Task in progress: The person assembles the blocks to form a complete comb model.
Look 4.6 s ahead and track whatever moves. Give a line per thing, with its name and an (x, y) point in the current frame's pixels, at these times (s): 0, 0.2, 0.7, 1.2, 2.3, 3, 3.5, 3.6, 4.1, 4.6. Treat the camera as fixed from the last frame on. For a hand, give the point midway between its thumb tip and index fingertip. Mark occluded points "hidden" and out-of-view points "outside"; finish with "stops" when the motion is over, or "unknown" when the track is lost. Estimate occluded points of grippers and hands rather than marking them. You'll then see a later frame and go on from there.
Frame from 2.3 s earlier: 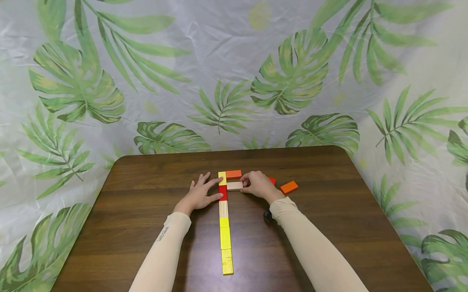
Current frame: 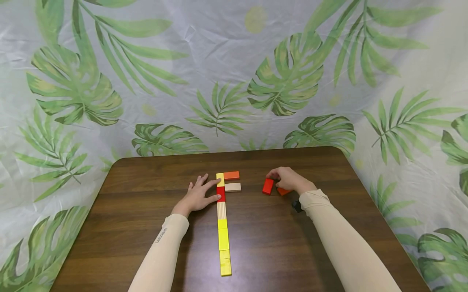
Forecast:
red wooden block: (268, 187) (268, 187) (267, 186) (265, 188) (262, 190) (262, 191) (261, 192) (260, 192) (256, 194) (247, 197)
right hand: (276, 181) (275, 181) (273, 182) (272, 185) (271, 189) (272, 190) (271, 192) (271, 192) (266, 194) (257, 197)

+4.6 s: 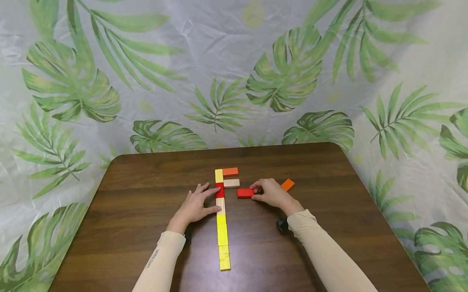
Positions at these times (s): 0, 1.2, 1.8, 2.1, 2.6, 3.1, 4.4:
red wooden block: (246, 193) (233, 197) stops
right hand: (255, 193) (243, 196) (244, 197) (244, 197) (244, 197) (245, 196) (293, 182)

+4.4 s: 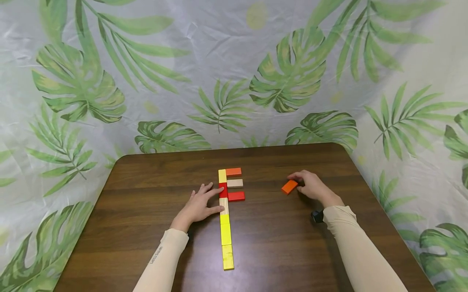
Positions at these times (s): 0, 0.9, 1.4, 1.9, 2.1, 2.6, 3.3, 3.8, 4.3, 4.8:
orange wooden block: (290, 187) (289, 189) (287, 191) (281, 192) (276, 192) (264, 197) (245, 207) (238, 209) stops
right hand: (297, 183) (296, 188) (296, 191) (290, 191) (286, 192) (273, 198) (255, 208) (248, 209) stops

